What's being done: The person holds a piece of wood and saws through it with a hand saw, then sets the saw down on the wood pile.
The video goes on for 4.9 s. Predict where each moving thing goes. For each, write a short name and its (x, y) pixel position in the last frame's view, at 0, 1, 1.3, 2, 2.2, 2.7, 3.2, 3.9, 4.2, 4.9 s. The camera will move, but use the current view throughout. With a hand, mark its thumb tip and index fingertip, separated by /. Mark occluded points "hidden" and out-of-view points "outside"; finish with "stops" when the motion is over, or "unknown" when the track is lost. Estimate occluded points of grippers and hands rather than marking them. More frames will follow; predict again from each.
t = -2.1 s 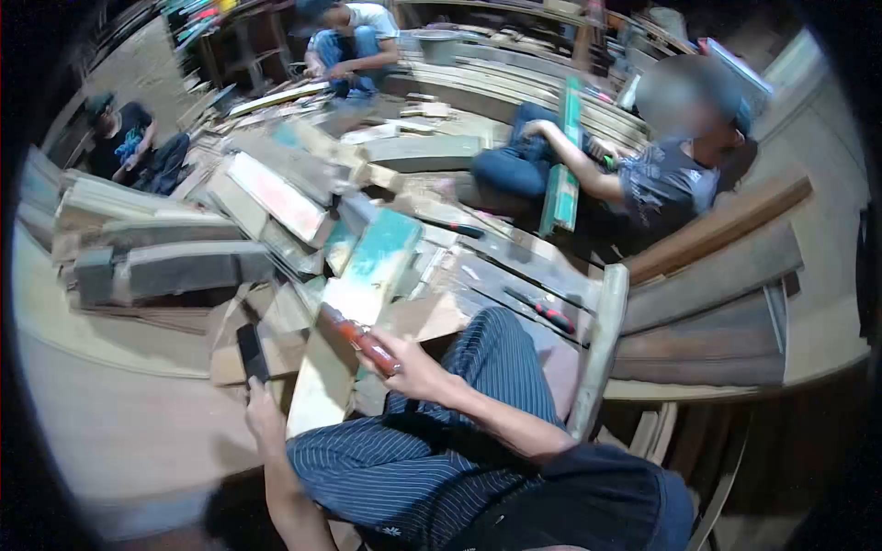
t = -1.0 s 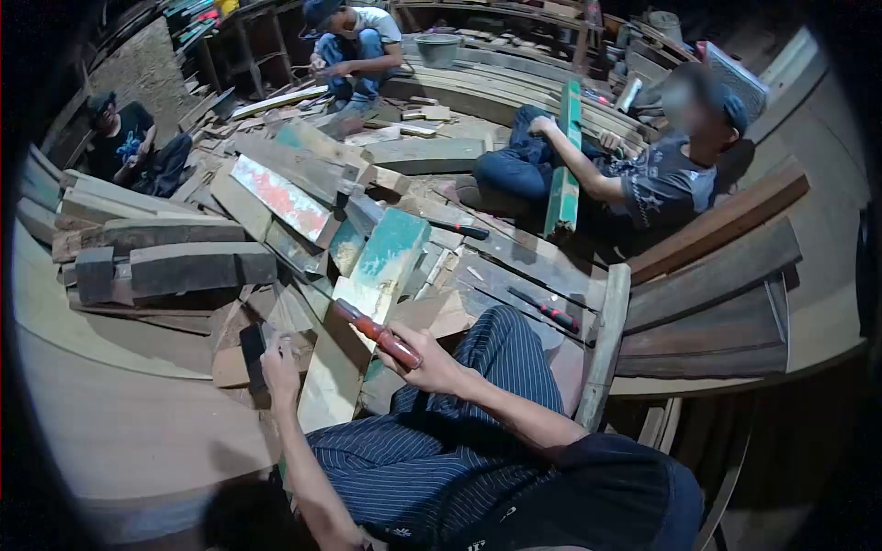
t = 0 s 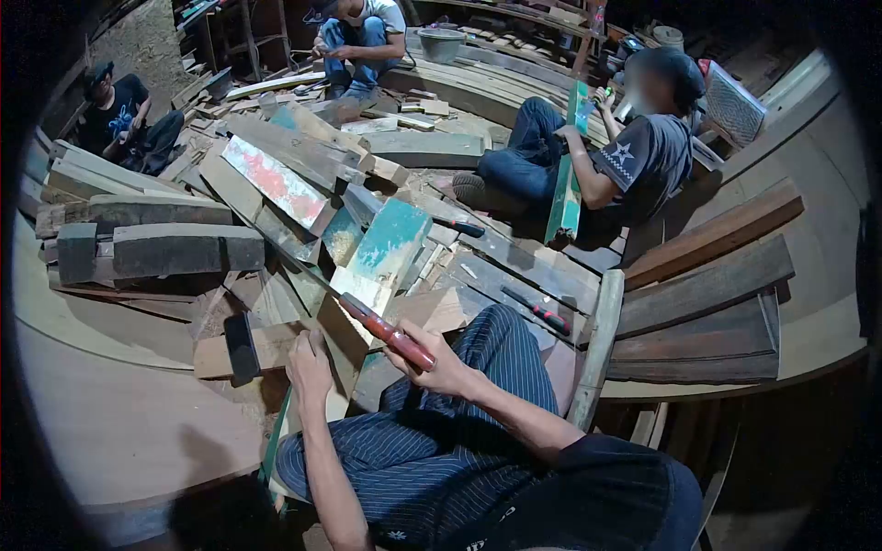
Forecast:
hand saw with red-brown handle: (335, 293) (332, 294) (333, 294) (332, 296) (333, 293) (324, 295) (325, 299) (314, 301) (380, 342) (354, 337)
cream and teal painted plank: (345, 328) (341, 330) (339, 330) (336, 329) (339, 326) (338, 330) (338, 337) (318, 351) stops
left hand: (315, 331)/(308, 335) (314, 332)/(311, 339) (314, 331)/(309, 335) (315, 330)/(307, 333) (315, 333)/(307, 335) (302, 337)/(310, 352) (312, 346)/(304, 347) (300, 336)/(314, 357) (302, 340)/(313, 358) (315, 364)/(295, 345)
right hand: (386, 354)/(393, 342) (388, 357)/(392, 340) (386, 358)/(391, 344) (384, 361)/(392, 349) (384, 357)/(392, 345) (368, 359)/(373, 336) (357, 355)/(356, 320) (354, 337)/(364, 327) (458, 400)/(469, 385) (439, 398)/(451, 380)

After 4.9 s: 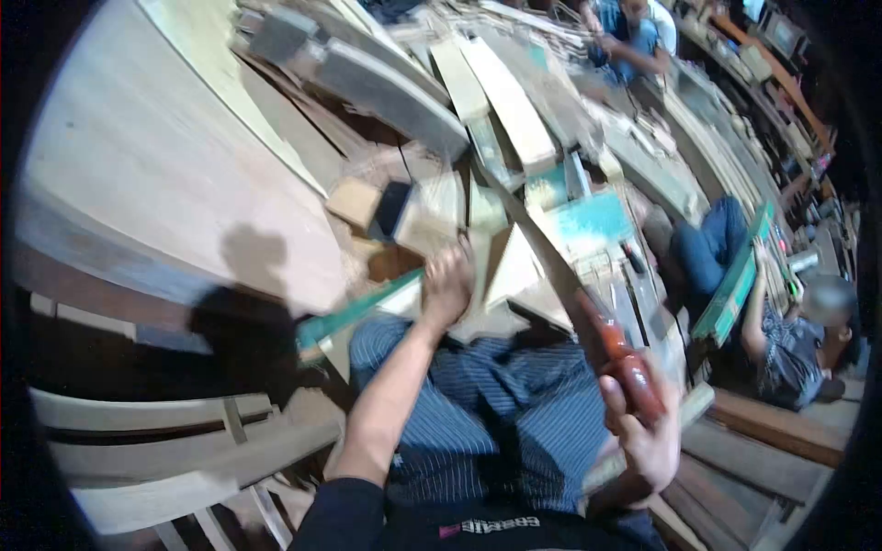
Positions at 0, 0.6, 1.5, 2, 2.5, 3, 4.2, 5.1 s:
hand saw with red-brown handle: (568, 282) (569, 283) (555, 222) (532, 220) (531, 220) (522, 225) (512, 195) (525, 229)
left hand: (458, 272)/(456, 244) (465, 245)/(457, 261) (463, 255)/(453, 255) (471, 243)/(457, 256) (479, 252)/(467, 246) (476, 241)/(459, 259) stops
right hand: (600, 382)/(612, 375) (605, 390)/(616, 386) (551, 277)/(560, 265) (553, 292)/(560, 293) (555, 298)/(562, 298) (538, 308)/(552, 299) (530, 232)/(543, 235) (553, 274)/(555, 270)

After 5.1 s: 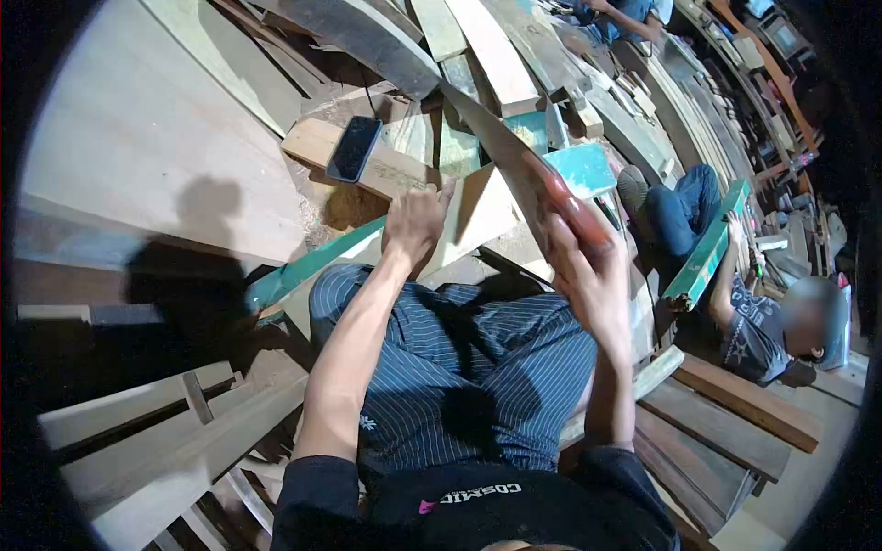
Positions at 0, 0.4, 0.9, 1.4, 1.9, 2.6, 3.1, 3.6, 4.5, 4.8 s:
hand saw with red-brown handle: (524, 172) (553, 200) (607, 245) (508, 135) (574, 246) (555, 203) (528, 216) (533, 271) (519, 220) (523, 184)
cream and teal painted plank: (460, 220) (462, 219) (466, 216) (451, 229) (457, 226) (480, 211) (470, 212) (470, 215) (464, 213) (461, 209)
left hand: (455, 184)/(428, 210) (452, 188)/(428, 209) (454, 188)/(428, 201) (447, 204)/(445, 185) (451, 206)/(430, 204) (455, 189)/(433, 203) (436, 194)/(421, 203) (438, 186)/(425, 212) stops
right hand: (555, 225)/(554, 221) (583, 252)/(580, 246) (660, 317)/(649, 286) (522, 173)/(518, 172) (606, 344)/(612, 330) (555, 288)/(564, 282) (524, 303)/(543, 294) (542, 385)/(558, 388) (533, 321)/(548, 327) (545, 275)/(554, 283)

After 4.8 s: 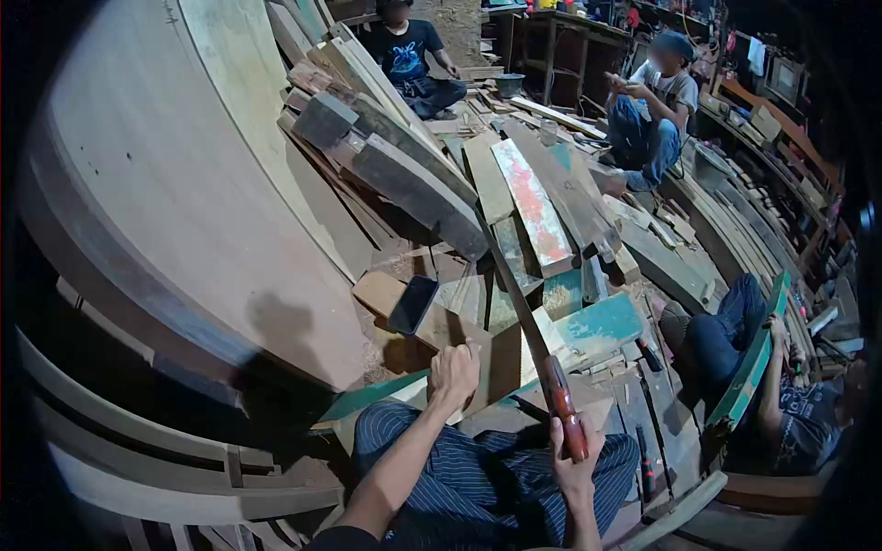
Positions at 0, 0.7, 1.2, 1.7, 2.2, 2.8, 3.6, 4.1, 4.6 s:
hand saw with red-brown handle: (537, 344) (549, 389) (546, 383) (544, 365) (534, 345) (528, 355) (551, 383) (539, 389) (544, 387)
right hand: (553, 420)/(562, 427) (564, 488)/(574, 495) (564, 480)/(576, 488) (563, 442)/(577, 449) (542, 411)/(559, 422) (531, 421)/(545, 422) (570, 463)/(582, 469) (549, 470)/(567, 474) (563, 466)/(578, 468)

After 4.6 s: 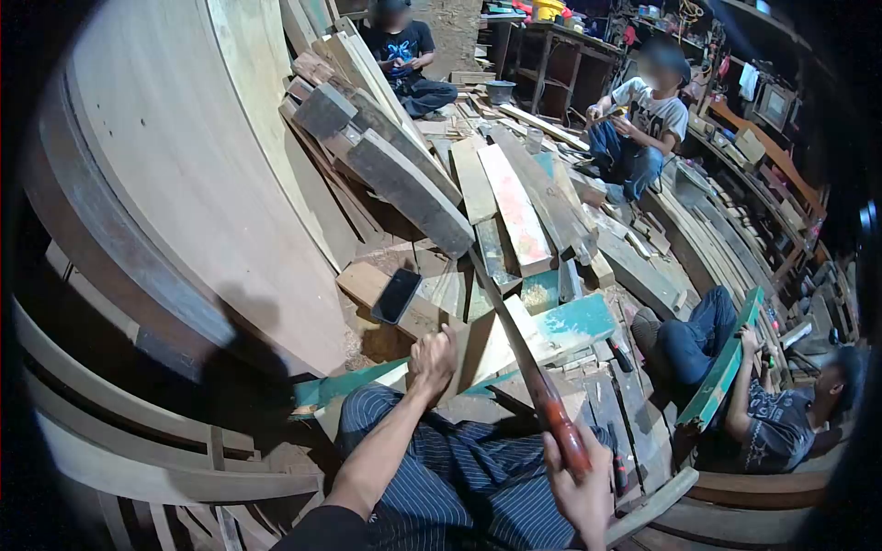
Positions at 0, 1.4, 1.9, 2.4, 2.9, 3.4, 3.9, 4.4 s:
hand saw with red-brown handle: (528, 365) (522, 356) (535, 381) (530, 366) (511, 340) (535, 370) (521, 356) (534, 373)
left hand: (449, 327)/(444, 351) (456, 336)/(449, 349) (443, 329)/(440, 347) (444, 330)/(439, 348) (453, 340)/(446, 347) (454, 346)/(448, 349) (456, 340)/(449, 357) (455, 337)/(448, 357)
right hand: (546, 438)/(559, 441) (543, 429)/(554, 433) (564, 454)/(574, 466) (563, 442)/(572, 449) (526, 399)/(537, 401) (565, 448)/(576, 443) (531, 419)/(545, 422) (545, 457)/(559, 459)

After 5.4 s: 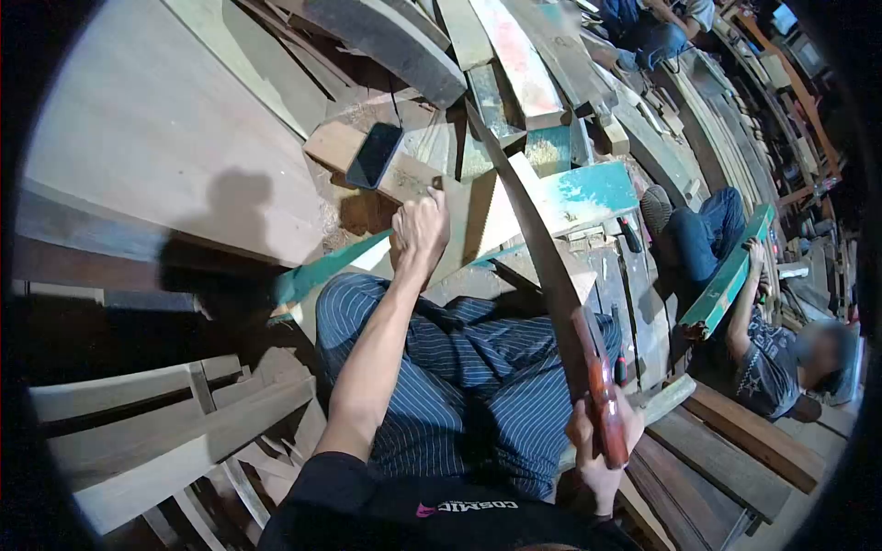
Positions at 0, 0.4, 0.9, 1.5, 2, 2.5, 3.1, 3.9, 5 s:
hand saw with red-brown handle: (562, 296) (557, 273) (525, 220) (541, 225) (536, 232) (535, 222) (523, 184) (521, 201) (529, 192)
left hand: (434, 189)/(430, 220) (431, 200)/(427, 221) (435, 195)/(429, 215) (435, 194)/(428, 220) (441, 196)/(434, 219) (445, 200)/(434, 226) (447, 196)/(437, 223) (444, 203)/(439, 223) (447, 213)/(440, 221)
right hand: (572, 408)/(582, 404) (558, 385)/(575, 381) (527, 323)/(540, 307) (560, 336)/(573, 335) (536, 339)/(553, 334) (531, 320)/(545, 319) (529, 271)/(542, 263) (517, 273)/(528, 267) (528, 264)/(539, 267)

